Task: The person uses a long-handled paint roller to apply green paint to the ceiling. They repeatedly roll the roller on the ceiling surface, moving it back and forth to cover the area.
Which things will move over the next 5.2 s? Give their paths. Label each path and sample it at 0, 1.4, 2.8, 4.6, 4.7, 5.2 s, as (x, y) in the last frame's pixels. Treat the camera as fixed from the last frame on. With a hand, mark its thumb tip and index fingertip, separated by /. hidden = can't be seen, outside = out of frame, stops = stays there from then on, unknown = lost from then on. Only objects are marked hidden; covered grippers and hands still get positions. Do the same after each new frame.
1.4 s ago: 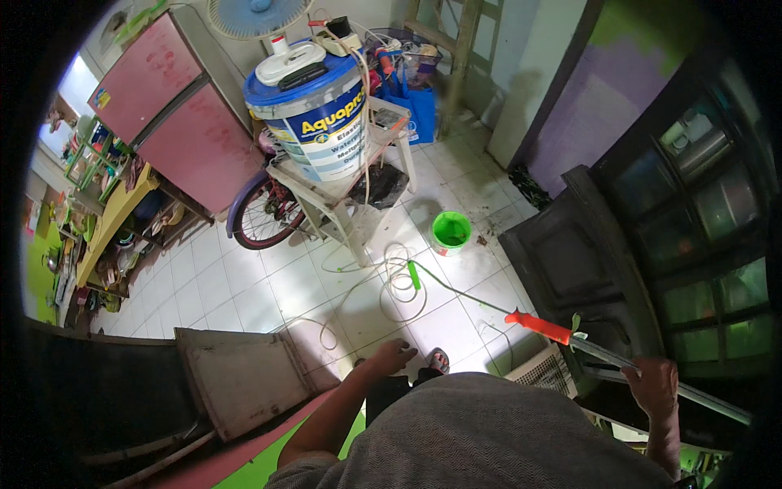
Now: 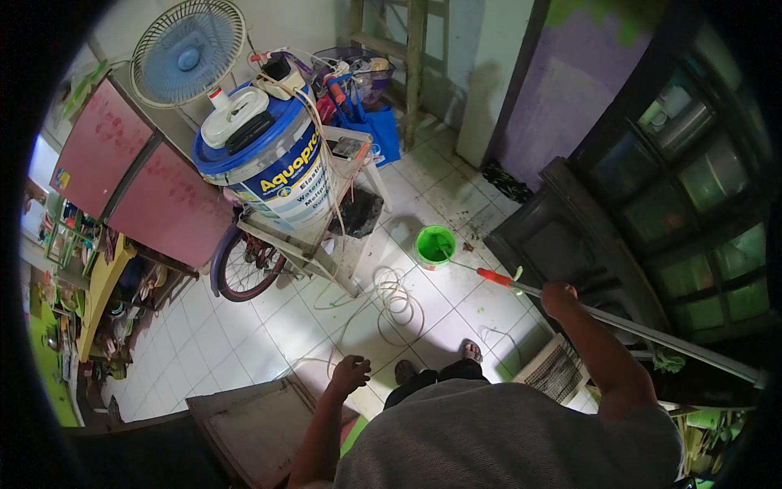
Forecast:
long-handled paint roller with orange grip: (538, 292) (549, 279) (557, 298) (547, 312) (546, 310) (544, 304)
left hand: (368, 361)/(363, 360) (435, 363)/(429, 367) (441, 352)/(434, 353) (450, 354)/(440, 354) stops
right hand: (545, 299)/(548, 298) (563, 288)/(568, 286) (600, 332)/(604, 324) (590, 347)/(594, 338) (588, 346)/(592, 339) (588, 337)/(590, 337)

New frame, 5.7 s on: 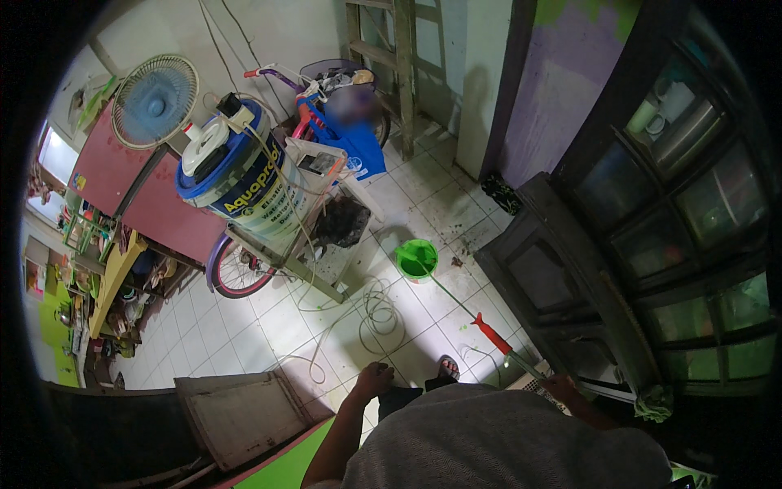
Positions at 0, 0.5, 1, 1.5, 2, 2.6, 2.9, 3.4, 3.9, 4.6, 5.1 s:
long-handled paint roller with orange grip: (499, 342) (499, 342) (497, 349) (496, 345) (496, 344) (495, 343) (493, 342) (488, 344) (481, 349) (474, 356) (498, 348)
left hand: (392, 369)/(388, 369) (393, 367)/(388, 366) (394, 364)/(389, 364) (396, 365)/(390, 365) (397, 368)/(390, 366) (414, 379)/(445, 376) outside outside (287, 408)/(331, 412) (323, 383)/(336, 387) (374, 385)/(382, 388)
right hand: (540, 384)/(548, 388) (541, 386)/(549, 395) (539, 393)/(551, 401) (537, 386)/(547, 397) (536, 387)/(542, 397) (535, 387)/(543, 395) (534, 385)/(545, 393) (528, 390)/(528, 393) (517, 394)/(529, 398) (505, 405)/(514, 414) (519, 431)/(521, 433)

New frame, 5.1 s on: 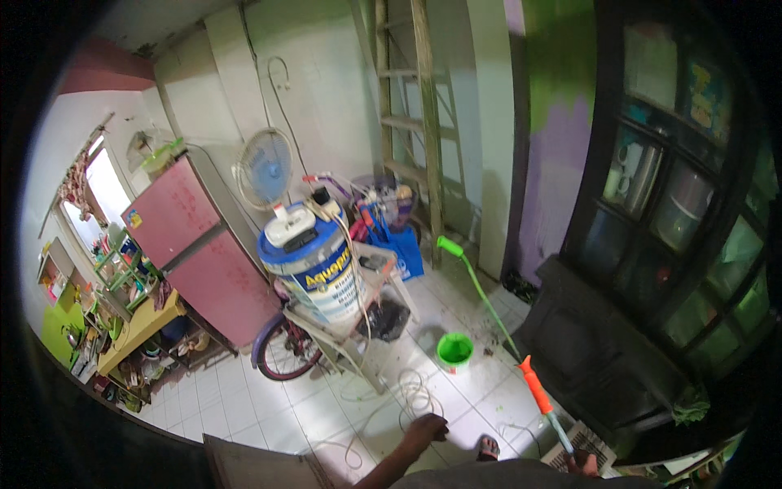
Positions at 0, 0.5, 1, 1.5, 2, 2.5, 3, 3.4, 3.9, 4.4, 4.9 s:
long-handled paint roller with orange grip: (538, 391) (545, 227) (407, 80) (306, 41) (245, 33) (180, 22) hidden hidden hidden (161, 4) (265, 63)
left hand: (440, 419)/(445, 424) (524, 400)/(525, 374) (492, 340)/(489, 329) (351, 122)/(368, 141) (255, 44)/(276, 58) (191, 2)/(211, 9) (157, 162)/(171, 151) (142, 194)/(149, 178) (136, 201)/(145, 185) (186, 203)/(198, 187) (246, 241)/(279, 216)
right hand: (569, 458)/(571, 462) (555, 379)/(558, 361) (461, 268)/(464, 265) (427, 345)/(411, 316) (386, 344)/(382, 310) (306, 345)/(313, 287) (196, 53)/(219, 5) unknown

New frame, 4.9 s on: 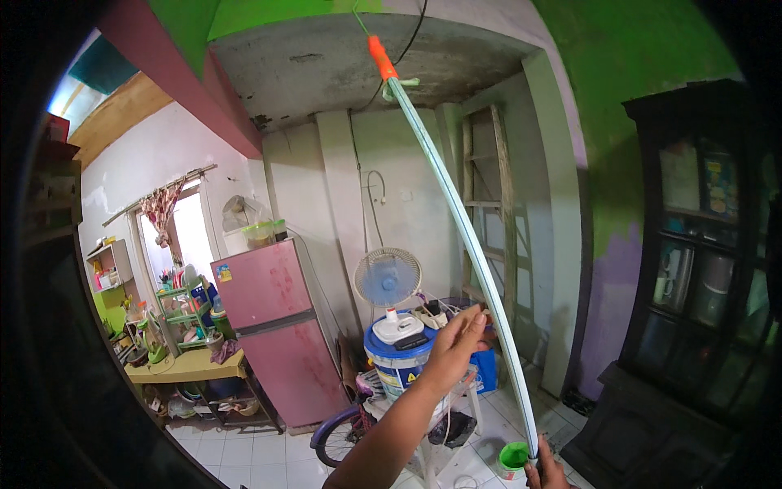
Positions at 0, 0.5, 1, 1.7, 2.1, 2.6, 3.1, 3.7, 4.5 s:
long-handled paint roller with orange grip: (452, 198) (421, 184) (351, 86) (341, 88) (402, 182) (399, 186) (367, 87) (432, 196) (442, 226)
left hand: (479, 319)/(487, 309) (449, 312)/(431, 282) (338, 298)/(334, 278) (333, 307)/(332, 293) (394, 304)/(405, 299) (414, 311)/(416, 298) (380, 301)/(386, 294) (417, 273)/(434, 275) (473, 304)/(480, 297)
right hand: (529, 466)/(539, 439) (478, 435)/(494, 396) (371, 165)/(388, 136) (356, 152)/(374, 121) (448, 413)/(468, 373) (448, 423)/(465, 385) (381, 147)/(397, 116) (495, 440)/(513, 401) outside/(534, 477)

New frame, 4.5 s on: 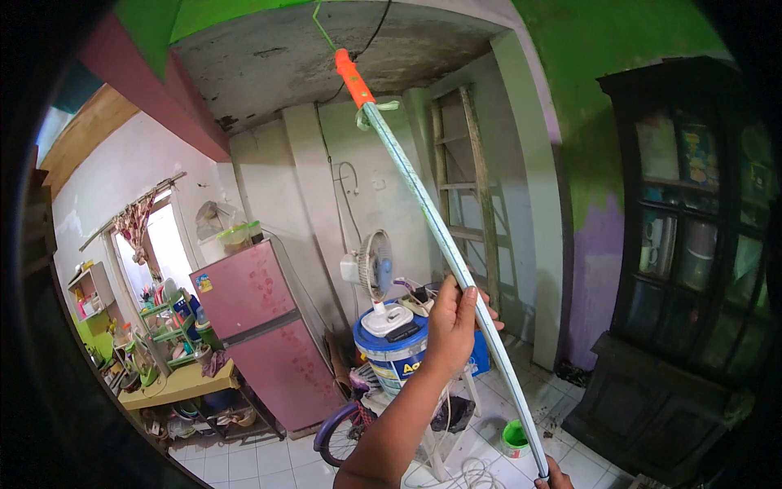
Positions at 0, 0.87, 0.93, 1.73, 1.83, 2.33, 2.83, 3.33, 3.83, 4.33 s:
long-handled paint roller with orange grip: (429, 210) (427, 186) (426, 192) (415, 208) (415, 210) (399, 206) (386, 202) (356, 202) (351, 231) (347, 226)
left hand: (471, 287)/(477, 280) (453, 223)/(449, 213) (457, 233)/(452, 224) (457, 274)/(447, 258) (459, 282)/(449, 265) (442, 273)/(431, 256) (416, 253)/(409, 242) (377, 222)/(371, 217) (397, 307)/(386, 285) (386, 291)/(376, 273)
right hand: (539, 481)/(548, 452) (502, 416)/(511, 385) (504, 422)/(512, 391) (503, 446)/(514, 419) (505, 451)/(515, 425) (491, 447)/(502, 420) (469, 438)/(480, 411) (449, 425)/(460, 395) (460, 463)/(470, 438) (453, 455)/(463, 431)

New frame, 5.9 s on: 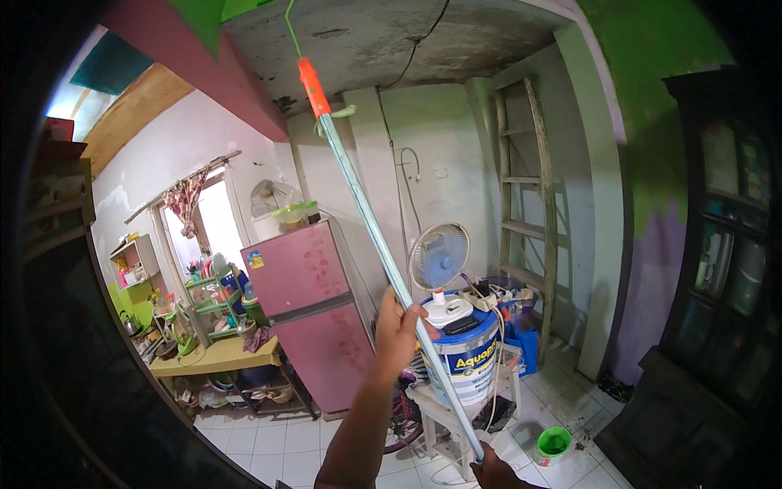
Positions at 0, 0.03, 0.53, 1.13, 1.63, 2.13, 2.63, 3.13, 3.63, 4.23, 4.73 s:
long-handled paint roller with orange grip: (370, 222) (365, 220) (347, 226) (320, 232) (304, 232) (304, 238) (386, 228) (426, 213) (423, 215) (453, 201) (456, 206)
left hand: (412, 302)/(399, 281) (409, 300)/(396, 279) (384, 301)/(373, 281) (357, 296)/(350, 276) (338, 295)/(333, 277) (341, 308)/(336, 290) (421, 306)/(410, 279) (460, 282)/(440, 255) (458, 294)/(447, 271) (481, 262)/(460, 238) (486, 273)/(463, 249)
right hand: (471, 465)/(481, 440) (470, 463)/(479, 439) (449, 464)/(456, 441) (434, 458)/(439, 436) (420, 459)/(426, 437) (421, 462)/(426, 439) (467, 469)/(476, 449) (489, 453)/(499, 436) (483, 454)/(494, 438) (497, 435)/(508, 418) (499, 437)/(510, 423)

